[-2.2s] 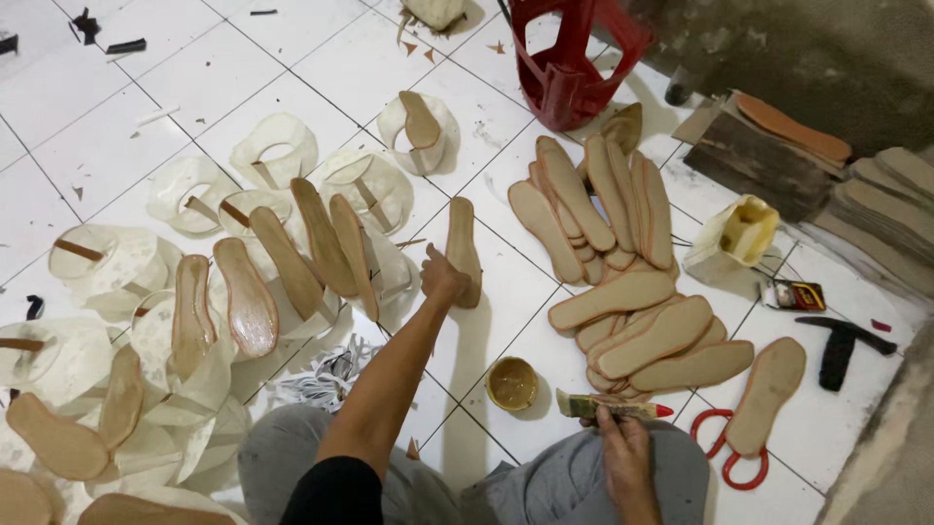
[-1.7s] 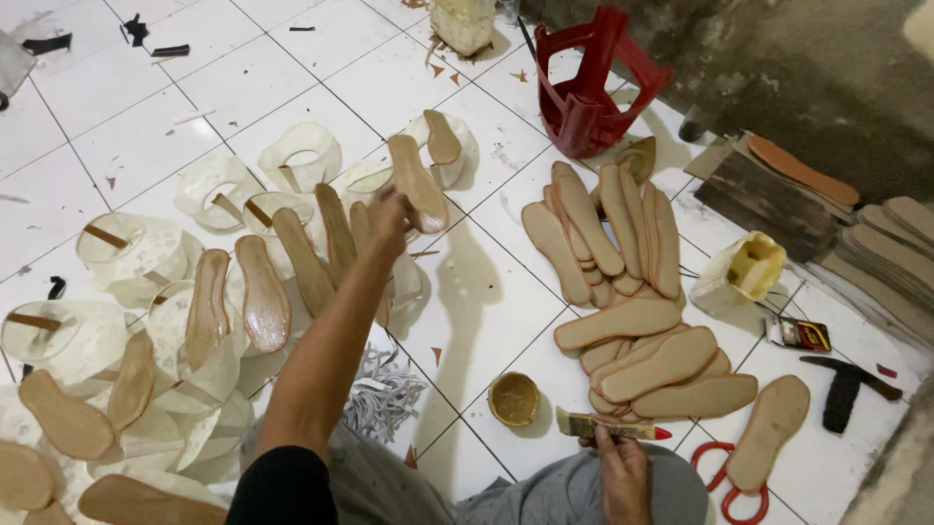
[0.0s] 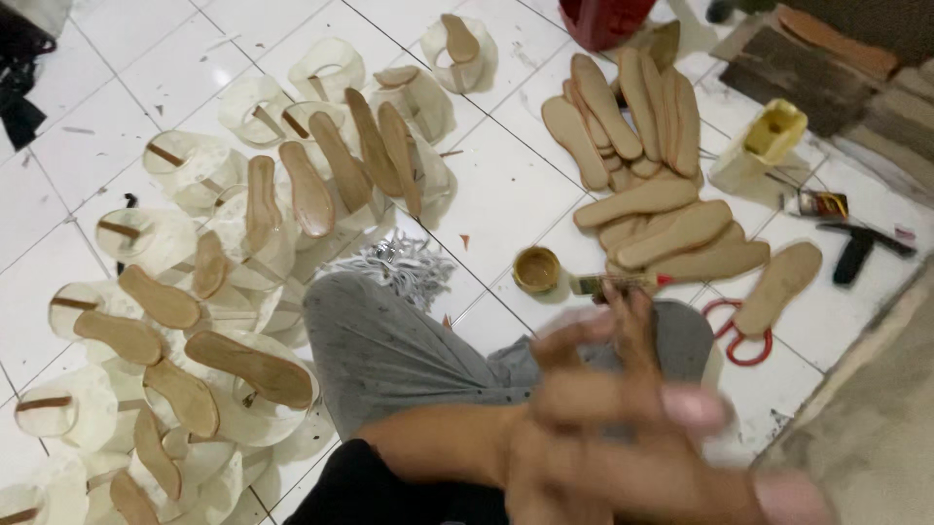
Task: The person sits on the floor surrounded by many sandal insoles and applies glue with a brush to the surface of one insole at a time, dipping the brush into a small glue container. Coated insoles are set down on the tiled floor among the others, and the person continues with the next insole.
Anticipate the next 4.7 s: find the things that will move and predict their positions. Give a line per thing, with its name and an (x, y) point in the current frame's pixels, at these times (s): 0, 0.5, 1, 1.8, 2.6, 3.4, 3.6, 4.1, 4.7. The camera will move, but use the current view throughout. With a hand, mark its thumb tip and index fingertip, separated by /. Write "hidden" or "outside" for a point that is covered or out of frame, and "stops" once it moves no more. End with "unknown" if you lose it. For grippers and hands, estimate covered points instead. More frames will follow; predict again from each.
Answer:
glue brush with red-tipped handle: (622, 283) (608, 285) (601, 294) (598, 297) (592, 296) stops
small bunch of tan insoles: (636, 201) (636, 201) (644, 201) (650, 201) (668, 191) (565, 128) (569, 125) (584, 90) (585, 84)
left hand: outside/(792, 520) (577, 257)/(585, 238) (595, 245)/(604, 227) (607, 233)/(611, 194) (623, 216)/(626, 178) (592, 161)/(564, 158) (603, 151)/(564, 159) (618, 135)/(574, 118) (626, 125)/(577, 109)
right hand: (606, 287)/(604, 286) (590, 288)/(583, 284) (584, 302)/(581, 294) (584, 303)/(582, 296) (577, 305)/(576, 297) stops

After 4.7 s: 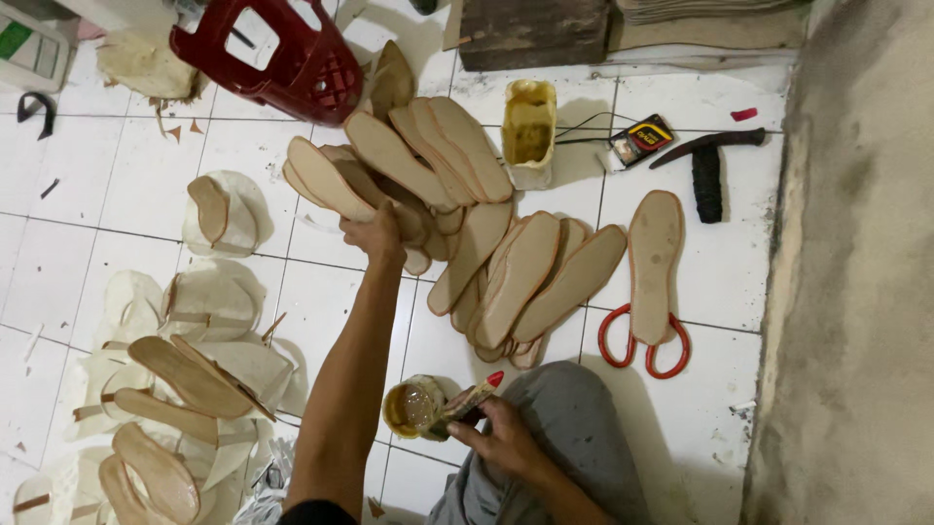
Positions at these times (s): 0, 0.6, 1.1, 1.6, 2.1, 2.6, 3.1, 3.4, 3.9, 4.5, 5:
glue brush with red-tipped handle: (464, 404) (460, 412) (469, 407) (410, 451) (352, 519) outside outside outside (460, 479) (580, 377) (577, 377)
small bunch of tan insoles: (328, 179) (346, 191) stops
stack of tan insoles: (470, 149) (466, 107) (373, 208) (334, 462) (305, 496) outside outside outside (353, 503) (319, 436) (319, 434)
left hand: (392, 193)/(342, 206) (484, 134)/(454, 126) (401, 252)/(347, 202) (343, 512)/(319, 465) outside/(320, 500) outside outside outside/(303, 514) (345, 522)/(349, 484) (339, 477)/(326, 452) (482, 281)/(452, 255)
right hand: (452, 426)/(453, 410) (446, 436)/(447, 421) (455, 417)/(455, 405) (395, 514)/(406, 432) outside/(342, 502) outside/(346, 502) outside outside (429, 510)/(464, 451) (592, 380)/(580, 376) (576, 385)/(566, 373)

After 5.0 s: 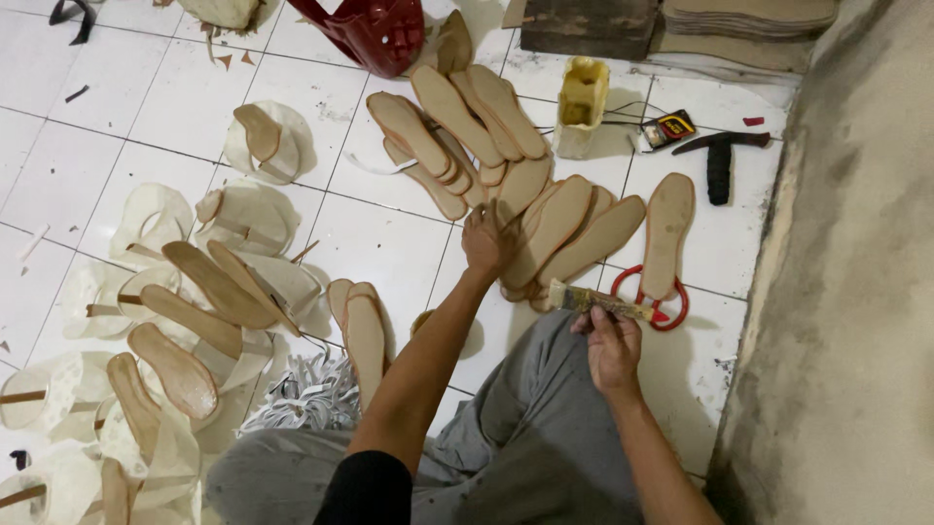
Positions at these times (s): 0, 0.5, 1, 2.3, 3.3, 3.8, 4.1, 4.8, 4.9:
glue brush with red-tipped handle: (601, 303) (603, 304) (605, 304) (612, 289) (553, 224) (559, 228) (545, 275) (544, 286) (548, 279)
tan insole with orange edge: (518, 193) (508, 206) (511, 216) (332, 321) (328, 348) (313, 354) (333, 351) (389, 351) (383, 354)
tan insole with orange edge: hidden hidden hidden outside (217, 435) (211, 463) stops
left hand: (520, 225)/(495, 200) (506, 253)/(481, 223) (516, 262)/(492, 225) (358, 368)/(340, 333) (358, 362)/(332, 352) (342, 375)/(325, 363) (340, 369)/(343, 356) (355, 372)/(354, 352) (346, 373)/(344, 348)
right hand: (600, 310)/(592, 301) (601, 312)/(594, 303) (603, 312)/(594, 300) (605, 292)/(600, 290) (534, 277)/(565, 203) (544, 254)/(568, 206) (542, 290)/(545, 249) (533, 289)/(534, 273) (537, 288)/(539, 274)

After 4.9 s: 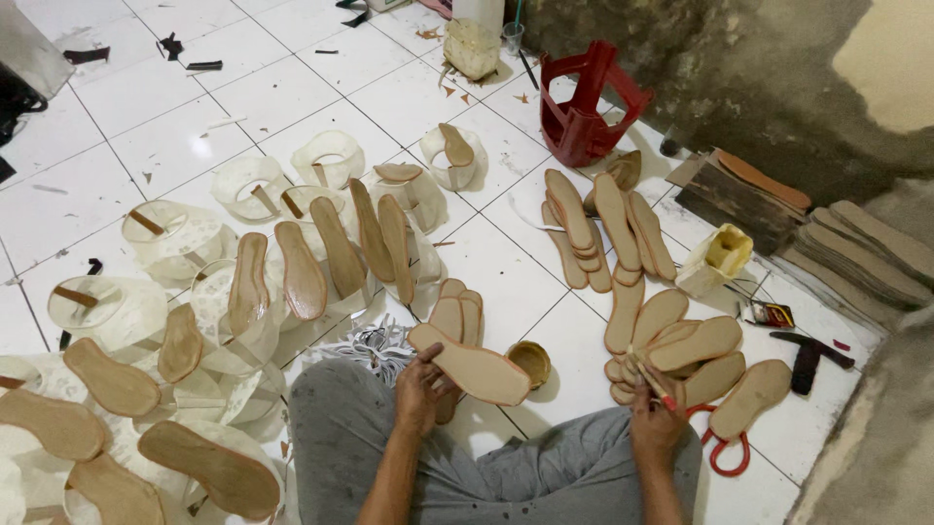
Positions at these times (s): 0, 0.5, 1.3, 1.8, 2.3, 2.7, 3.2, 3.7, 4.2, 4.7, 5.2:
glue brush with red-tipped handle: (652, 379) (658, 379) (543, 366) (550, 377) (596, 371) (572, 383) (507, 478) (562, 350) (556, 357) (592, 352) (507, 442)
tan insole with orange edge: (470, 365) (440, 375) (418, 414) (419, 411) (466, 417) (482, 418) (461, 390) (418, 382) (387, 456) (471, 448) (462, 411)
left hand: (433, 362)/(438, 342) (424, 366)/(435, 343) (396, 401)/(423, 372) (399, 392)/(438, 378) (442, 403)/(471, 360) (443, 388)/(492, 358) (435, 371)/(468, 333) (373, 375)/(420, 343) (363, 430)/(400, 386) (457, 438)/(484, 375) (417, 379)/(469, 348)
right hand: (640, 381)/(644, 371) (639, 376)/(644, 369) (539, 377)/(541, 365) (552, 382)/(552, 373) (570, 375)/(568, 362) (539, 389)/(536, 373) (486, 483)/(472, 456) (546, 358)/(547, 350) (544, 373)/(549, 365) (566, 355)/(562, 343) (482, 455)/(476, 431)

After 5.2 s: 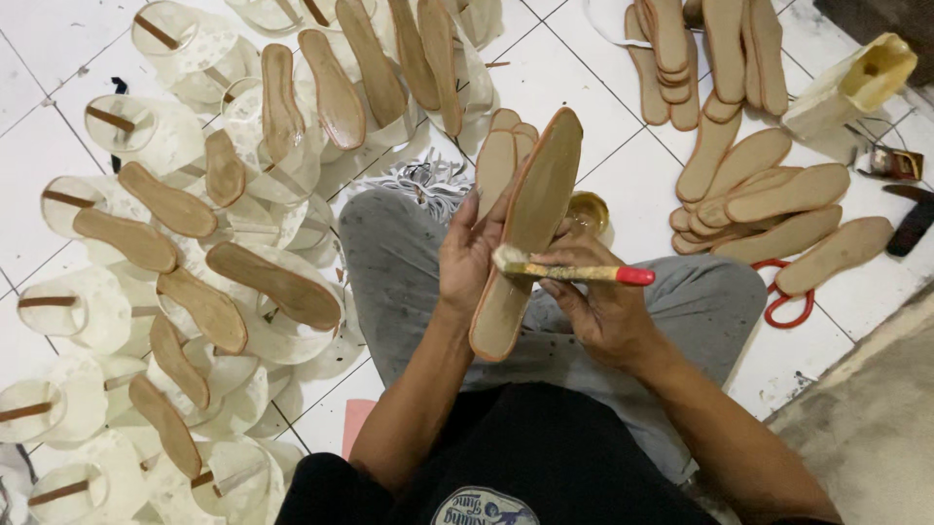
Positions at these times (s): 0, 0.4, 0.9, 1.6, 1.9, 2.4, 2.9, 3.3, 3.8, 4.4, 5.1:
glue brush with red-tipped handle: (572, 270) (532, 354) (562, 334) (686, 265) (672, 255) (627, 225) (626, 203) (707, 187) (616, 257) (673, 196) (621, 223)
tan insole with orange edge: (527, 233) (483, 211) (469, 171) (454, 74) (527, 64) (549, 49) stops
tan insole with orange edge: (495, 172) (495, 172) (495, 172) (495, 172) (495, 172) (506, 159) (514, 202) (552, 249) (568, 242) (481, 217) (488, 256)
left hand: (474, 200)/(535, 167) (464, 192)/(476, 147) (447, 163)/(443, 120) (441, 57)/(436, 46) (517, 49)/(507, 38) (506, 202)/(485, 173) (497, 195)/(484, 159) (518, 236)/(536, 176) (494, 189)/(568, 159) (445, 185)/(489, 173) (443, 258)/(474, 199)
right hand: (543, 281)/(539, 257) (522, 356)/(510, 332) (539, 316)/(537, 299) (665, 266)/(660, 257) (654, 255)/(650, 248) (615, 233)/(618, 223) (622, 215)/(626, 204) (668, 197)/(668, 181) (581, 265)/(578, 244) (628, 210)/(626, 202) (611, 227)/(618, 224)

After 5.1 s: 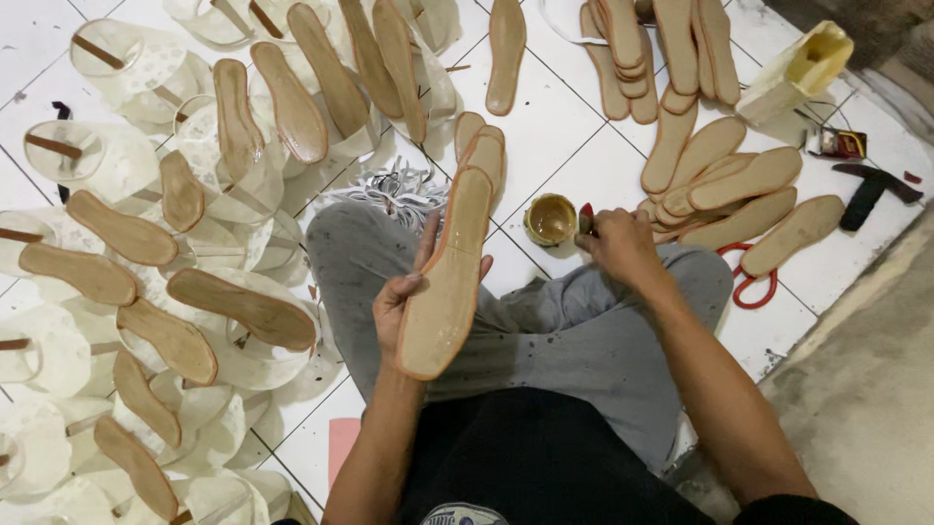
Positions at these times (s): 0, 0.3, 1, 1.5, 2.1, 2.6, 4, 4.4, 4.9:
glue brush with red-tipped handle: (587, 222) (667, 176) (543, 273) (562, 247) (525, 317) (576, 145) (682, 235) (662, 215) (556, 212)
tan insole with orange edge: (445, 274) (492, 264) (500, 231) (470, 222) (437, 201) (614, 242) (506, 54) stops
tan insole with orange edge: (486, 163) (486, 163) (486, 163) (486, 163) (486, 163) (486, 163) (486, 163) (488, 173) (462, 269)
left hand: (408, 274)/(436, 211) (466, 274)/(498, 208) (436, 216)/(498, 181) (444, 225)/(463, 166) (411, 206)/(410, 138) (477, 269)/(506, 204) (491, 127)/(480, 94) (479, 208)/(458, 178) (455, 269)/(446, 205)
right hand: (577, 227)/(585, 223) (635, 184)/(632, 169) (511, 290)/(507, 267) (523, 259)/(517, 241) (508, 319)/(497, 297) (546, 157)/(552, 136) (666, 232)/(661, 231) (646, 215)/(650, 208) (548, 217)/(555, 209)

